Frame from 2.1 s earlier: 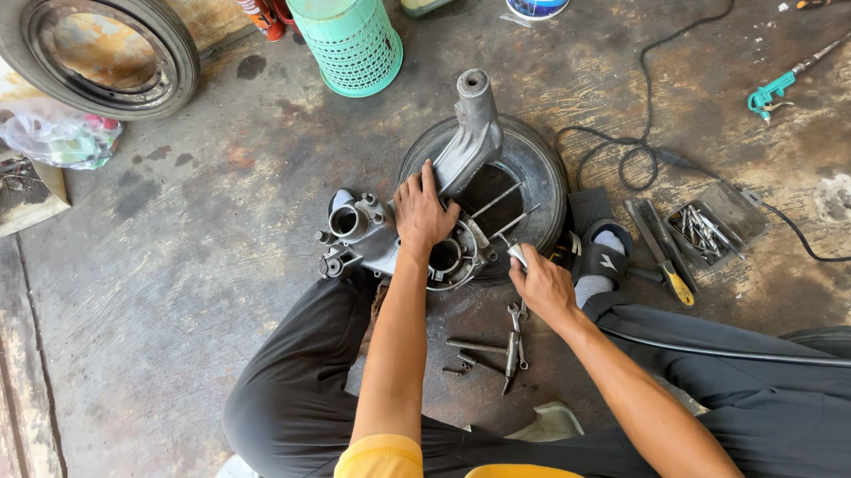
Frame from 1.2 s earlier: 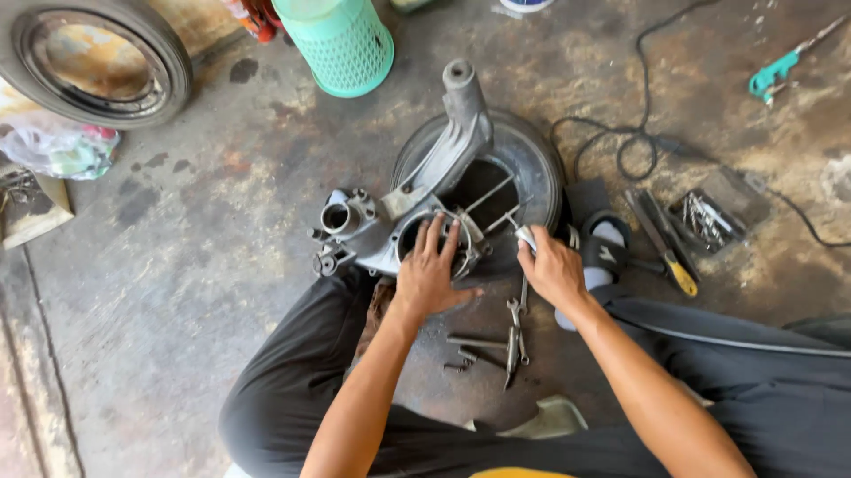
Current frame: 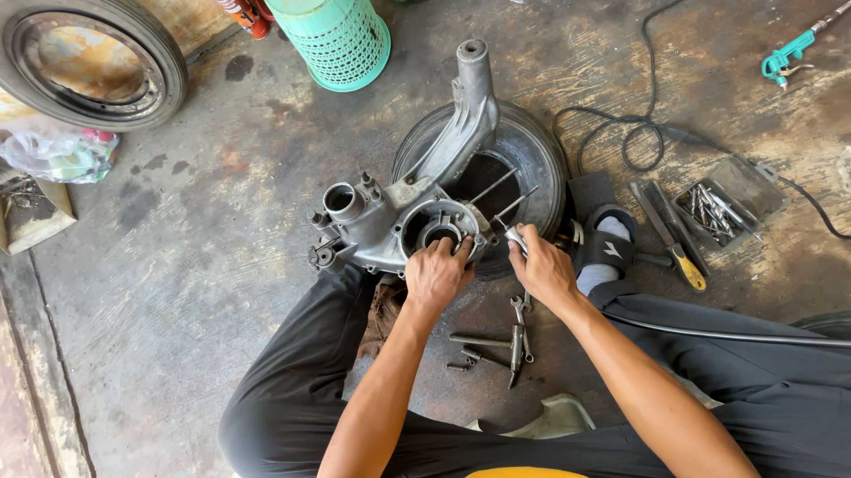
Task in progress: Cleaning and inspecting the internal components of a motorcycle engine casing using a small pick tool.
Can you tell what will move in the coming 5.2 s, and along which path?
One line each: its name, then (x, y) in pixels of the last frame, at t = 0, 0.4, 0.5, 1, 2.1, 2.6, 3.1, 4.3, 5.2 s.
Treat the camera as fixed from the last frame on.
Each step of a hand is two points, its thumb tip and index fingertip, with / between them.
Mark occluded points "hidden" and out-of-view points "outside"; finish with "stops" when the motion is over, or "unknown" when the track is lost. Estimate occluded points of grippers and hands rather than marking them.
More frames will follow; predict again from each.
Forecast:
left hand: (469, 264)/(467, 240) (471, 263)/(468, 238) (471, 263)/(467, 239) (470, 263)/(468, 239) (473, 265)/(470, 238) (474, 263)/(470, 239) (475, 261)/(470, 237) (479, 265)/(463, 247) (488, 271)/(471, 257)
right hand: (512, 244)/(519, 233) (511, 245)/(518, 233) (510, 245)/(517, 233) (510, 245)/(517, 233) (513, 245)/(520, 233) (512, 245)/(520, 233) (510, 243)/(518, 231) (527, 247)/(533, 233) (530, 251)/(533, 242)

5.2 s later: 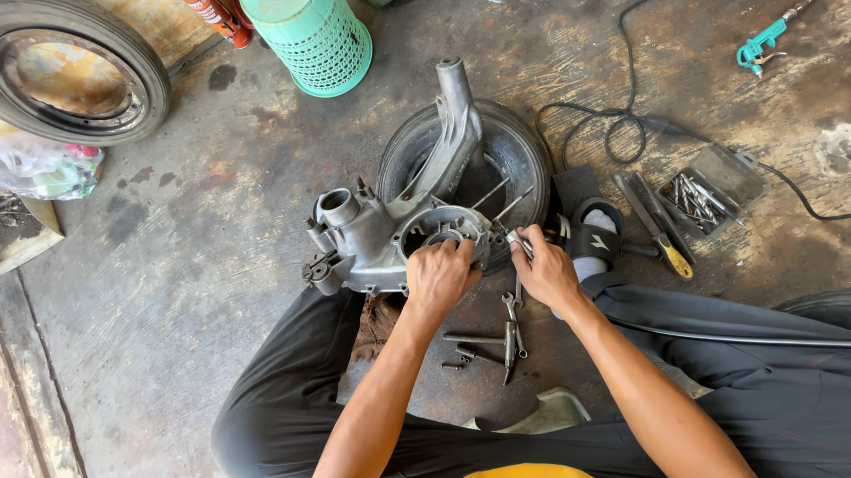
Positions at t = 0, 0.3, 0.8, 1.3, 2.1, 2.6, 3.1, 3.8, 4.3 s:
silver rotary tool with flexible shaft: (519, 242) (521, 241) (520, 241) (520, 240) (519, 239) (523, 236) (528, 232) (538, 227) (538, 225)
right hand: (517, 248)/(521, 238) (518, 245)/(521, 235) (518, 247)/(522, 236) (516, 244)/(520, 235) (516, 245)/(520, 234) (520, 241)/(522, 233) (524, 237)/(529, 228) (535, 231)/(540, 222) (534, 230)/(540, 220)

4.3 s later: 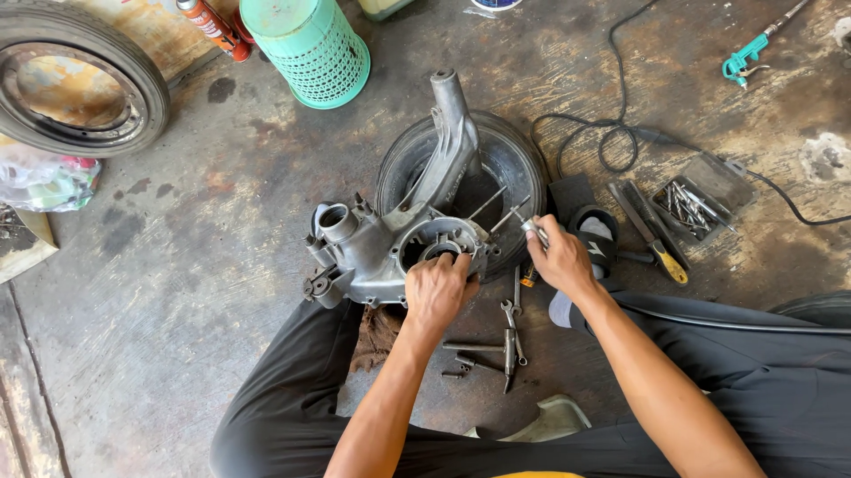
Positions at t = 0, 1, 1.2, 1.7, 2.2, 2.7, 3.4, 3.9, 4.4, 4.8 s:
silver metal engine casing: (402, 226) (401, 223) (400, 224) (424, 234) stops
silver rotary tool with flexible shaft: (535, 231) (538, 229) (556, 215) (542, 219) (523, 199) (519, 197) (513, 203) (509, 207) (502, 213) (505, 204)
left hand: (476, 280)/(459, 270) (473, 274)/(458, 267) (459, 269)/(444, 251) (441, 270)/(410, 262) stops
right hand: (531, 236)/(536, 226) (533, 234)/(538, 225) (553, 220)/(559, 208) (536, 224)/(541, 210) (521, 206)/(526, 194) (519, 203)/(523, 191) (512, 206)/(514, 193) (510, 214)/(516, 212) (503, 218)/(508, 218) (506, 210)/(508, 202)

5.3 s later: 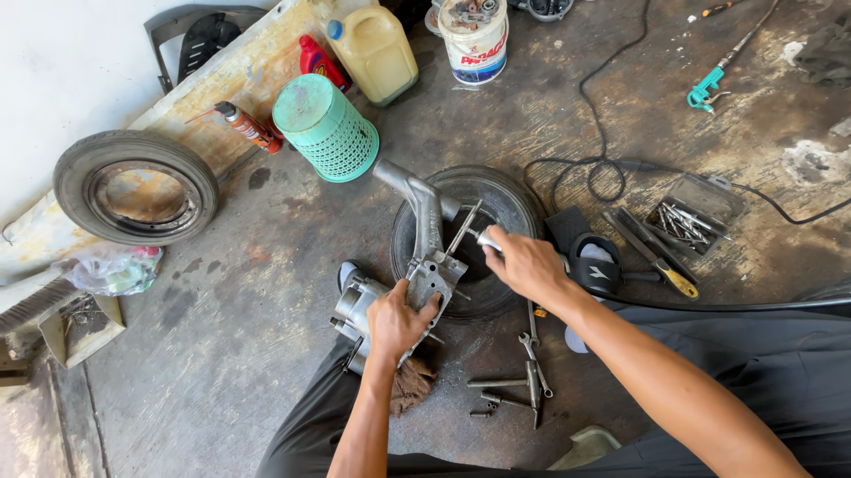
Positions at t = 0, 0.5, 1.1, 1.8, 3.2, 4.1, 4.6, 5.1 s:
silver metal engine casing: (420, 272) (420, 271) (420, 270) (415, 272) (435, 286) (414, 283) (398, 290) (391, 293)
silver rotary tool with flexible shaft: (489, 242) (485, 251) (484, 255) (479, 256) (515, 224) (463, 239) (438, 259) (426, 262)
left hand: (440, 302)/(411, 300) (440, 301)/(411, 300) (440, 301)/(412, 299) (445, 302)/(417, 295) (417, 275)/(407, 282) (377, 270)/(377, 270) (343, 268)/(350, 270) (331, 270)/(339, 272)
right hand: (490, 245)/(491, 240) (484, 255)/(486, 246) (486, 259)/(485, 254) (484, 258)/(480, 255) (507, 231)/(513, 210) (456, 246)/(463, 228) (434, 268)/(441, 250) (429, 271)/(432, 252)

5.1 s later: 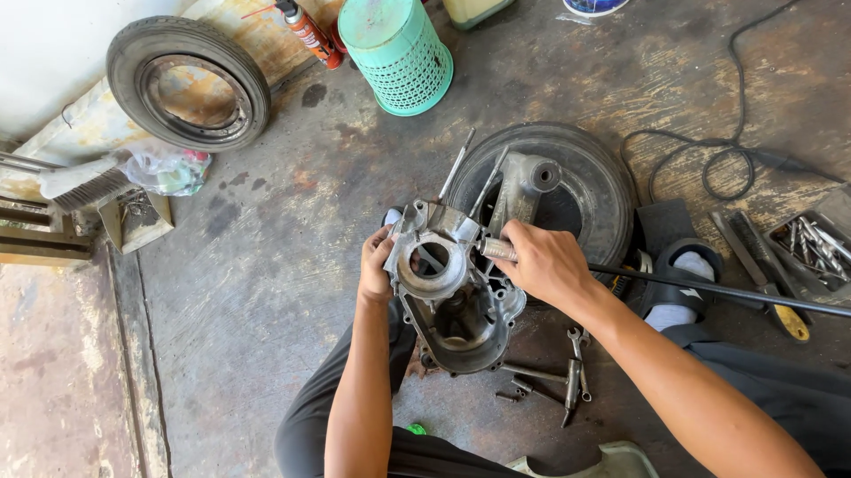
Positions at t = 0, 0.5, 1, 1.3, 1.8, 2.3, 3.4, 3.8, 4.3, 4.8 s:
silver metal engine casing: (453, 272) (458, 275) (462, 274) (474, 270) (509, 269) (519, 260) (515, 265) stops
silver rotary tool with flexible shaft: (500, 250) (503, 250) (510, 250) (529, 248) (551, 259) (552, 256) (589, 214) (574, 212) (570, 209) (594, 233)
left hand: (396, 235)/(403, 237) (391, 256)/(379, 237) (423, 261)/(391, 247) (430, 264)/(397, 243) (458, 240)/(436, 218) (472, 231)/(462, 227) (468, 233)/(456, 230) (468, 234)/(457, 230) (469, 235)/(457, 229) (464, 237)/(442, 212)
right hand: (501, 260)/(509, 240) (504, 259)/(511, 241) (510, 257)/(516, 242) (514, 256)/(533, 239) (549, 265)/(560, 248) (547, 267)/(564, 248) (580, 223)/(592, 199) (572, 220)/(579, 201) (569, 220)/(576, 202) (582, 241)/(601, 230)

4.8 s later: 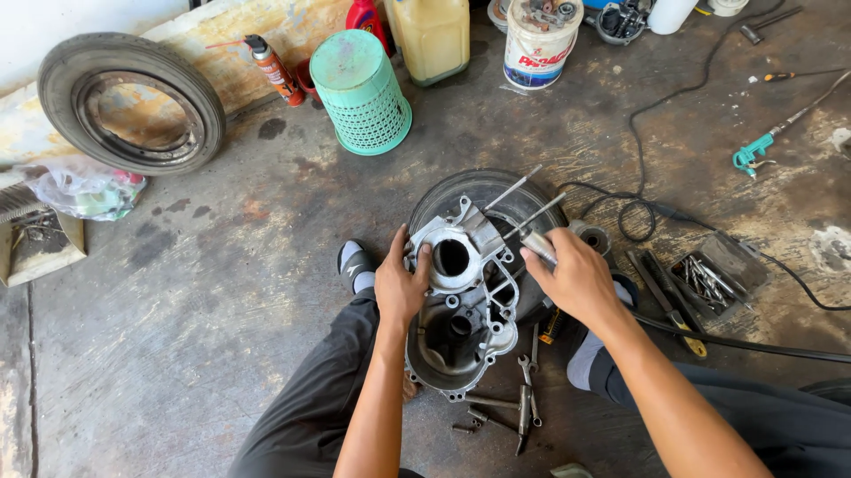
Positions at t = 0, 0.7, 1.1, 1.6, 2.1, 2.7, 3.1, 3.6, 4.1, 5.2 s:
silver metal engine casing: (469, 280) (450, 261) (449, 259) (455, 258) (460, 258) (468, 273) (503, 261) (520, 237) (468, 254) (439, 248)
silver rotary tool with flexible shaft: (540, 247) (511, 235) (510, 232) (518, 233) (518, 235) (616, 219) (666, 211) (652, 226) (616, 198) (577, 275)
left hand: (426, 249)/(404, 227) (405, 219)/(399, 217) (404, 214)/(398, 212) (383, 214)/(379, 211) (498, 299)/(452, 270) (465, 303)/(438, 298) (468, 293)/(433, 294) (465, 252)/(432, 244) (437, 243)/(427, 232) (498, 250)/(482, 203)
right hand: (530, 254)/(544, 244) (506, 242)/(514, 217) (505, 240)/(513, 214) (512, 241)/(517, 218) (512, 244)/(519, 219) (594, 222)/(617, 219) (638, 212)/(642, 226) (631, 228)/(636, 237) (596, 205)/(597, 224) (563, 254)/(559, 267)

